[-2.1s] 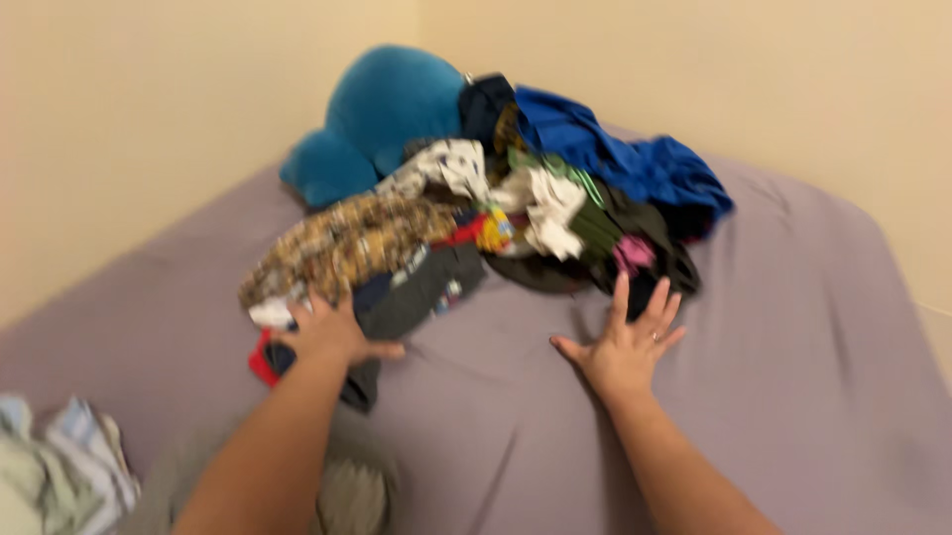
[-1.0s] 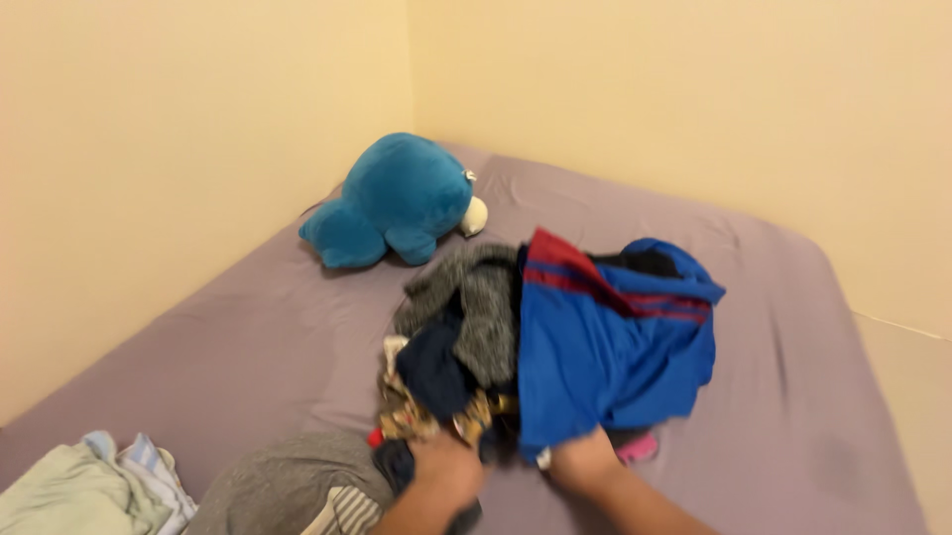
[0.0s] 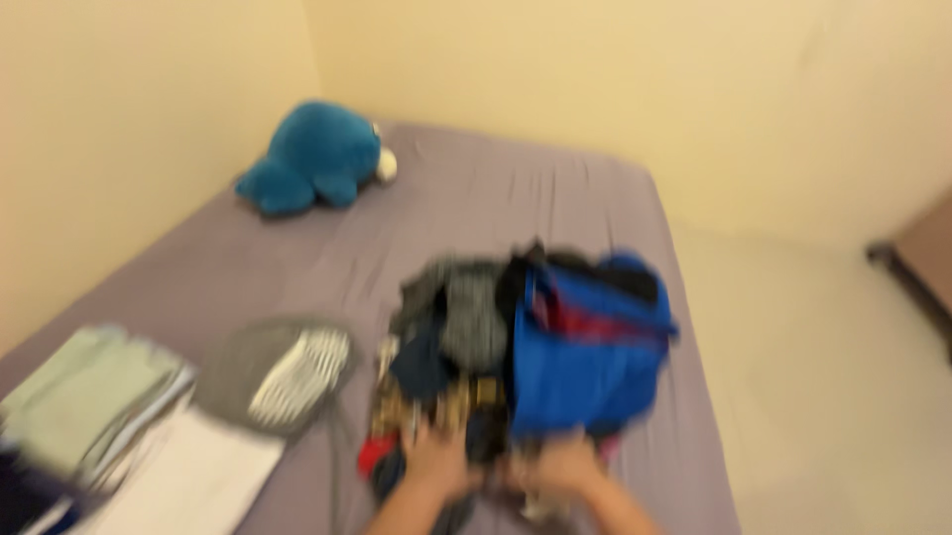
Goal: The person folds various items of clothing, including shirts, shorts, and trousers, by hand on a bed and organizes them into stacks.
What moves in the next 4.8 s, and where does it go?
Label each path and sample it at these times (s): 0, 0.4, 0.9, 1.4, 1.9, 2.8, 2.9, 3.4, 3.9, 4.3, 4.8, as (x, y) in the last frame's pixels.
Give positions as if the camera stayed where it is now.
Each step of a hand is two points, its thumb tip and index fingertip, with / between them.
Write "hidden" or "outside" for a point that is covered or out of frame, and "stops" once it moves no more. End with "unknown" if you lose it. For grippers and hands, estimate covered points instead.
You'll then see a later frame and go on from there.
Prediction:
blue shorts with red stripes: (588, 349) (654, 339) outside outside outside outside outside outside outside outside outside
black shorts: (580, 272) outside stops
pile of mixed unfolded clothes: (454, 372) outside stops
left hand: (477, 443)/(453, 386) outside/(515, 504) outside outside outside outside outside outside unknown
right hand: (509, 390)/(579, 345) (613, 345)/(614, 343) unknown

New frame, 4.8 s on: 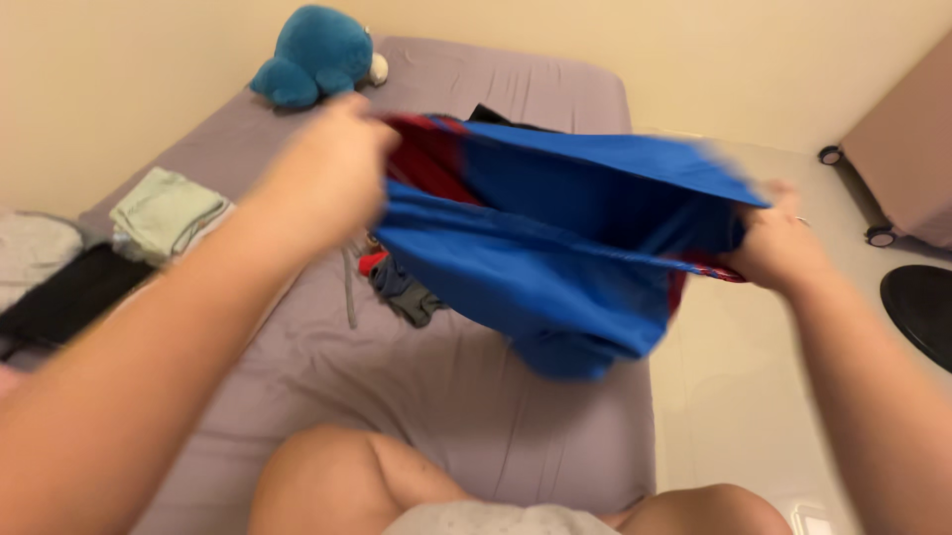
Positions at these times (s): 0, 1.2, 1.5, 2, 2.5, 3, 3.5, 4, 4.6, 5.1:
blue shorts with red stripes: (558, 238) (539, 195) (524, 264) (510, 324) (501, 363) (550, 232) (515, 319) (440, 400) (433, 407) (356, 303)
left hand: (366, 171)/(384, 152) (206, 40)/(243, 38) (99, 113)/(99, 111) (422, 166)/(427, 158) (535, 258)/(541, 237) (454, 57)/(469, 25) (547, 213)/(549, 167) (328, 342)/(312, 320) (312, 372)/(298, 359) (266, 164)/(255, 117)
right hand: (732, 256)/(719, 224) (841, 119)/(819, 103) (845, 114)/(832, 104) (678, 185)/(673, 183) (579, 281)/(558, 238) (719, 134)/(706, 92) (558, 216)/(578, 156) (540, 390)/(542, 385) (472, 386)/(494, 385) (522, 363)/(465, 392)

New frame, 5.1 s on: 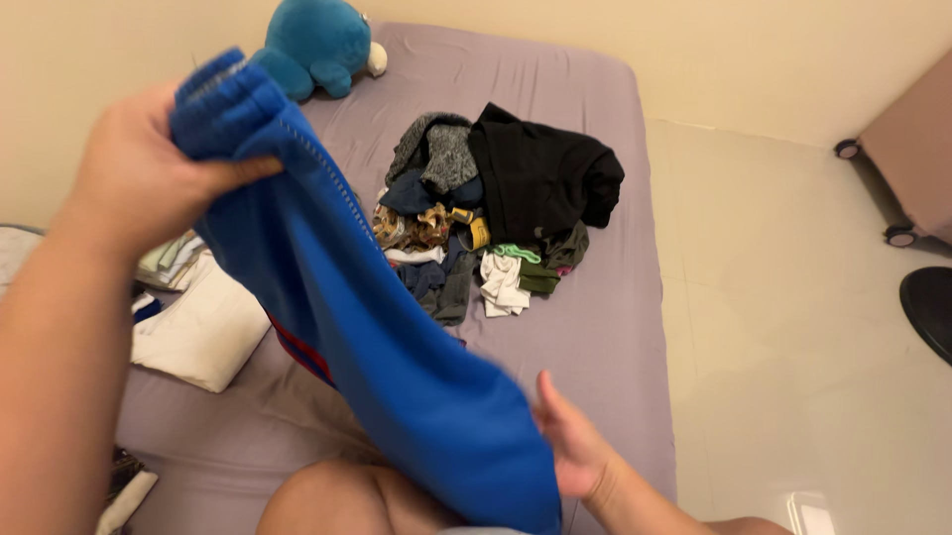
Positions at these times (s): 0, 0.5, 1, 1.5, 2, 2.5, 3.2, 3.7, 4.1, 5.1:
blue shorts with red stripes: (372, 320) (477, 180) (478, 317) (461, 374) (471, 375) (460, 380) (469, 388) (472, 363) stops
left hand: (273, 170)/(261, 116) (318, 55)/(333, 30) (270, 297)/(301, 282) (317, 386)/(311, 377) (303, 378)/(303, 360) (510, 489)/(518, 480) (514, 484)/(516, 471) (504, 378)/(497, 369) (505, 384)/(497, 375) (537, 436)/(532, 404)
right hand: (546, 380)/(485, 408) (710, 161)/(707, 157) (582, 430)/(566, 412) (577, 415)/(592, 392) (668, 430)/(689, 421) (600, 364)/(626, 357) (592, 368)/(605, 368) (604, 373)/(640, 367) (576, 469)/(566, 404) (624, 450)/(640, 406)

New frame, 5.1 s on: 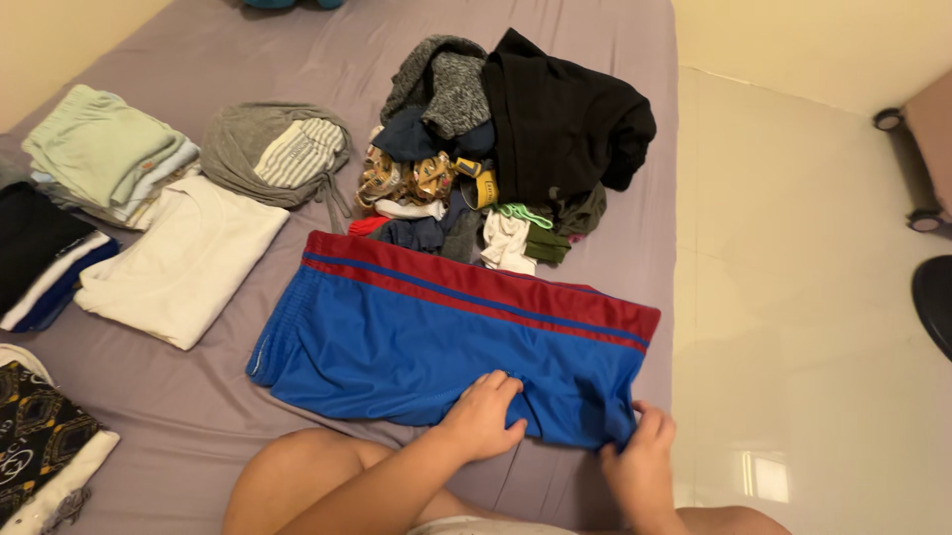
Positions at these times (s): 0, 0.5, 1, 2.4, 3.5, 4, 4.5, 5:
blue shorts with red stripes: (454, 342) (460, 348) (459, 345) (463, 358) (400, 340) (406, 352) (330, 329) (320, 320)
left hand: (523, 426)/(521, 390) (510, 435)/(542, 397) (512, 433)/(539, 398) (519, 424)/(519, 417) (431, 350)/(428, 347) (404, 334)/(389, 321) (287, 344)/(278, 331) (317, 335)/(282, 294)
right hand: (613, 445)/(638, 402) (684, 465)/(676, 459) (658, 438)/(652, 403) (608, 439)/(662, 419) (493, 375)/(517, 343) (501, 373)/(512, 355) (321, 332)/(317, 301) (314, 356)/(322, 299)

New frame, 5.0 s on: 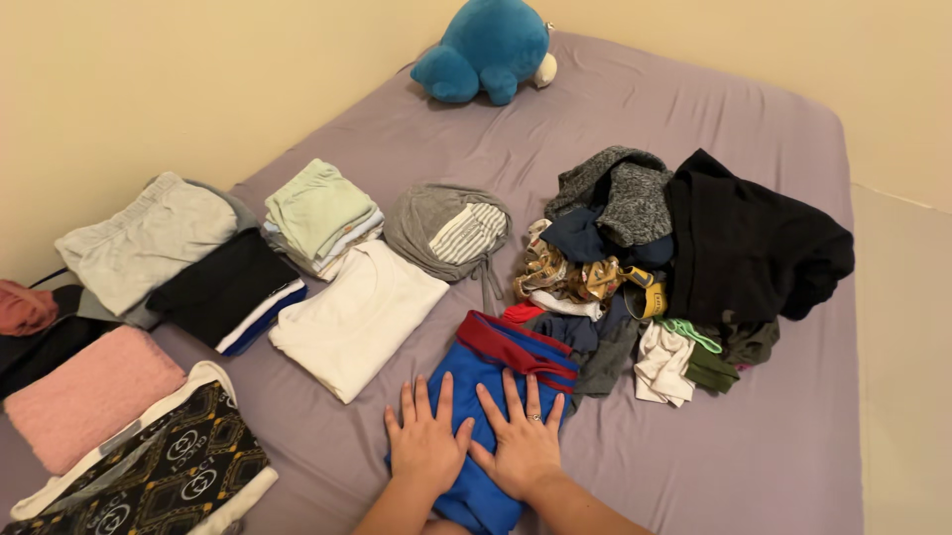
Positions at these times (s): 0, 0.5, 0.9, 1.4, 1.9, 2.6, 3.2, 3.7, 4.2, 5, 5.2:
blue shorts with red stripes: (488, 413) (483, 419) (501, 370) (445, 455) (453, 451) (235, 334) (2, 174) (315, 247) stops
black shorts: (751, 241) (751, 241) (751, 241) (751, 241) (751, 241) (751, 241) (751, 241) (751, 241) (726, 220) outside (821, 458)
left hand: (470, 421)/(444, 373) (468, 422)/(463, 394) (376, 342)/(443, 324) (395, 426)/(388, 396) (388, 414)/(393, 419) (191, 343)/(208, 332) (52, 256)/(17, 261) (227, 199)/(185, 180) (673, 265)/(680, 239) (860, 362)/(870, 311) (764, 341)/(767, 308)
right hand: (468, 444)/(481, 385) (503, 409)/(502, 400) (460, 437)/(456, 382) (466, 452)/(465, 425) (522, 437)/(567, 428) (383, 290)/(376, 276) (199, 211)/(226, 172) (531, 341)/(529, 318) (675, 262)/(697, 233) outside outside

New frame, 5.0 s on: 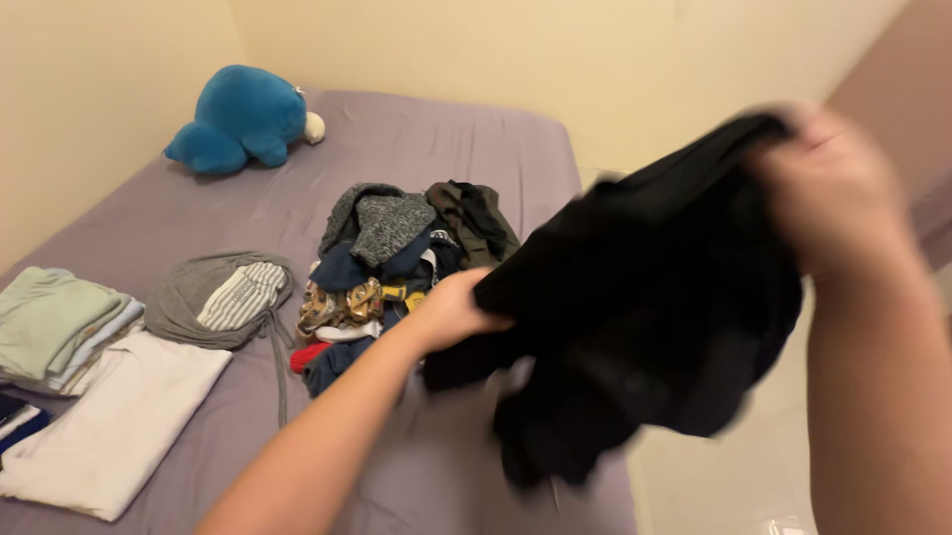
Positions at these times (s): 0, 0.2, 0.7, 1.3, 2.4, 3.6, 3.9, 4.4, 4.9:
black shorts: (640, 297) (550, 399) (467, 477) (476, 502) (485, 481) (479, 422) (473, 416) (476, 410) (477, 418)
left hand: (508, 327)/(511, 288) (451, 333)/(448, 308) outside (427, 449)/(434, 420) (407, 393)/(394, 375) (360, 499)/(373, 469) (356, 520)/(332, 491) (359, 514)/(360, 520) outside/(342, 534)
right hand: (748, 155)/(730, 147) (723, 253)/(702, 238) outside (544, 424)/(529, 393) (573, 363)/(580, 345) (388, 328)/(376, 296) outside/(575, 512) outside outside

